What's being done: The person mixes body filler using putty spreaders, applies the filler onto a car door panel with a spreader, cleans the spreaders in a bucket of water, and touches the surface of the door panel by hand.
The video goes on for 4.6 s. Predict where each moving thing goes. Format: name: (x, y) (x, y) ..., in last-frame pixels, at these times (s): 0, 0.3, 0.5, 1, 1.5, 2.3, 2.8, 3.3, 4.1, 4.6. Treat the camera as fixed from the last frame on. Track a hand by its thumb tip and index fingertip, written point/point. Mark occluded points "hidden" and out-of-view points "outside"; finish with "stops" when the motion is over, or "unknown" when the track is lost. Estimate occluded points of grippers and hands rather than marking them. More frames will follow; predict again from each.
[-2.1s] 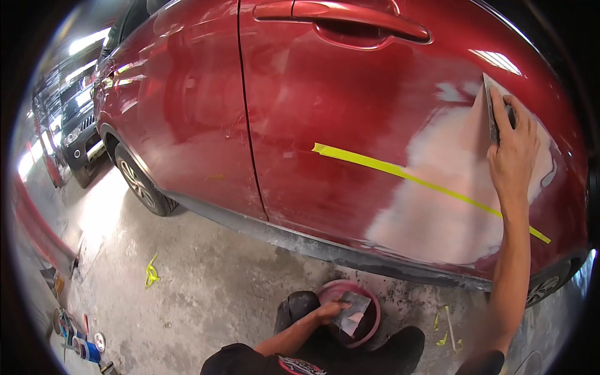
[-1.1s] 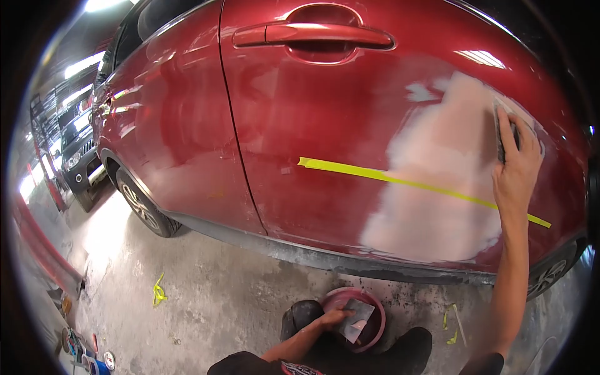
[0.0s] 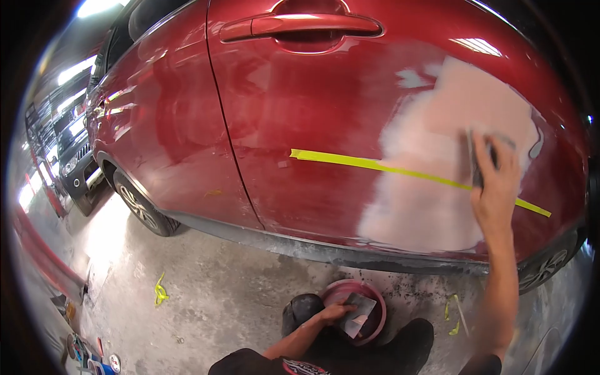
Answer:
metal putty spreader: (489, 157) (467, 86) (461, 85) (445, 169) (463, 248) (528, 152) (514, 114) (488, 184) (488, 159) (495, 190)
metal putty spreader with pink filler: (356, 314) (355, 313) (355, 313) (357, 314) (362, 232) (327, 302) (318, 309) stops
left hand: (356, 307)/(360, 302) (355, 306)/(359, 303) (354, 307)/(357, 301) (355, 307)/(357, 303) (345, 229)/(341, 204) (320, 293)/(323, 287) (313, 301)/(320, 297) stops
right hand: (487, 177)/(474, 133) (480, 113)/(456, 68) (473, 112)/(449, 68) (445, 186)/(425, 152) (460, 269)/(444, 241) (527, 172)/(521, 126) (519, 139)/(506, 94) (486, 200)/(476, 168) (489, 173)/(477, 140) (503, 211)/(485, 177)

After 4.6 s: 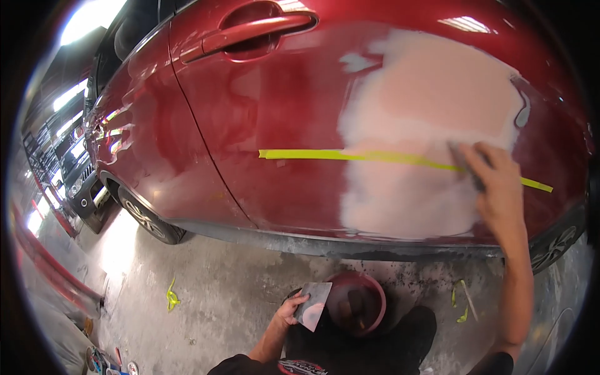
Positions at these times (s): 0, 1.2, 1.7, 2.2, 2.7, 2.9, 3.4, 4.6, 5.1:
metal putty spreader: (473, 167) (521, 107) (505, 137) (491, 202) (407, 267) (405, 284) (523, 109) (523, 101) (504, 155)
metal putty spreader with pink filler: (312, 305) (313, 305) (311, 305) (355, 261) (374, 247) (342, 239) (320, 315) (319, 318) (316, 320)
left hand: (306, 296)/(314, 290) (309, 296)/(317, 292) (307, 296)/(316, 289) (342, 252)/(342, 238) (359, 245)/(363, 222) (324, 244)/(314, 226) (314, 308)/(321, 305) stops
right hand: (486, 189)/(460, 153) (530, 137)/(516, 89) (508, 159)/(494, 119) (491, 207)/(482, 177) (411, 289)/(391, 274) (410, 303)/(388, 290) (525, 131)/(523, 88) (531, 127)/(523, 84) (499, 175)/(501, 137)

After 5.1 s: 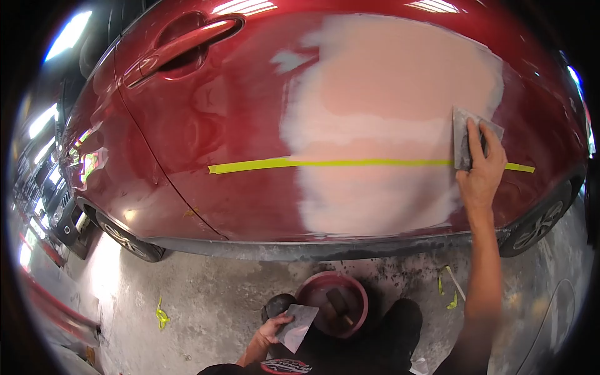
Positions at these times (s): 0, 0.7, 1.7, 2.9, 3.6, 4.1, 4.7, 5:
metal putty spreader: (475, 141) (478, 77) (442, 160) (449, 151) (429, 63) (418, 70) (409, 159) (386, 81)
right hand: (472, 163)/(470, 122) (491, 105)/(469, 52) (448, 183)/(434, 140) (449, 172)/(436, 132) (453, 92)/(415, 37) (436, 101)/(400, 52) (418, 178)/(398, 135) (423, 110)/(369, 54)

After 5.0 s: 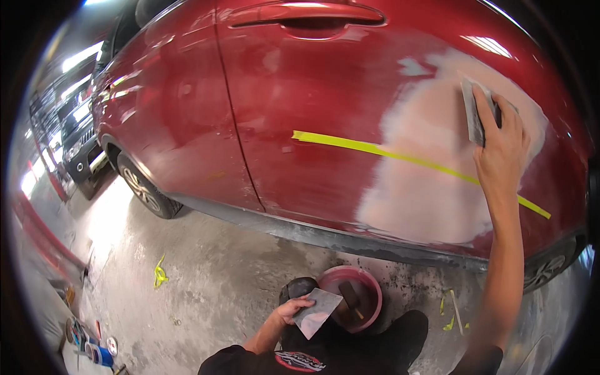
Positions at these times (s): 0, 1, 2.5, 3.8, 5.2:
metal putty spreader: (481, 113) (443, 88) (456, 79) (489, 88) (409, 322)
metal putty spreader with pink filler: (317, 312) (315, 312) (315, 314) (316, 311) (352, 302)
left hand: (312, 302)/(321, 296) (309, 302)/(319, 296) (310, 303)/(320, 297) (311, 301)/(320, 296) (349, 293)/(352, 286)
right hand: (497, 142)/(478, 91) (450, 109)/(430, 67) (470, 116)/(451, 63) (504, 119)/(488, 70) (412, 321)/(413, 313)

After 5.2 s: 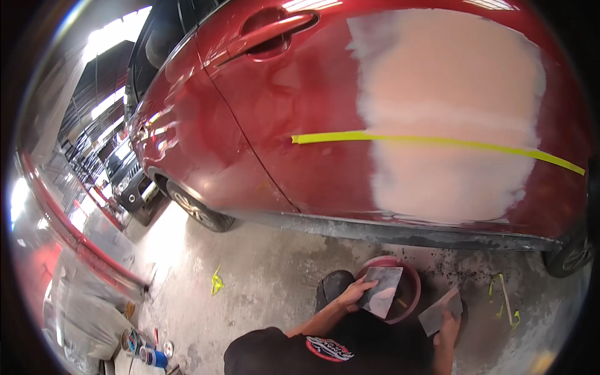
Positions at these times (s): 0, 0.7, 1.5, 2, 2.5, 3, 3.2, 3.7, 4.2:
metal putty spreader: (441, 311) (434, 278) (371, 234) (416, 301) (428, 279) (397, 297) (408, 297) (418, 294) (439, 295)
metal putty spreader with pink filler: (380, 291) (375, 293) (361, 276) (378, 269) (386, 260) (349, 248) (371, 278) (381, 283) (396, 264)
left hand: (375, 281)/(380, 275) (371, 285)/(376, 278) (355, 269)/(359, 261) (370, 257)/(375, 245) (371, 246)/(382, 234) (349, 250)/(335, 232) (369, 270)/(369, 259) (379, 270)/(380, 259) (396, 264)/(395, 259)
right hand: (444, 310)/(446, 301) (430, 293)/(437, 268) (373, 258)/(355, 233) (418, 315)/(412, 294) (432, 283)/(431, 260) (403, 311)/(400, 291) (407, 311)/(407, 289) (420, 310)/(417, 287) (437, 299)/(438, 290)

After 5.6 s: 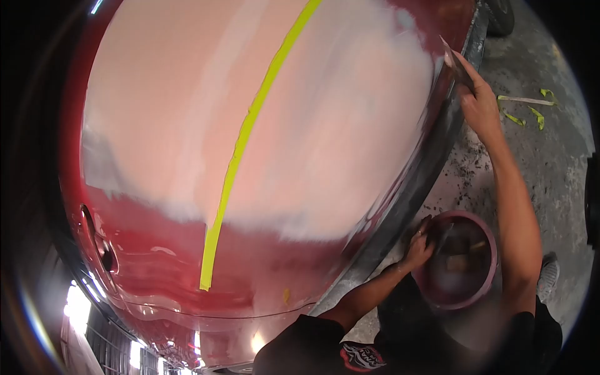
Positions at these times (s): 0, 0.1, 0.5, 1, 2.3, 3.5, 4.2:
metal putty spreader: (457, 66) (457, 72) (430, 69) (443, 57) (430, 120) (445, 61) (443, 54)
right hand: (466, 89)/(454, 54) (465, 91)/(454, 57) (441, 92)/(434, 53) (459, 77)/(446, 41) (445, 137)/(442, 100) (454, 83)/(441, 46) (455, 74)/(445, 43)

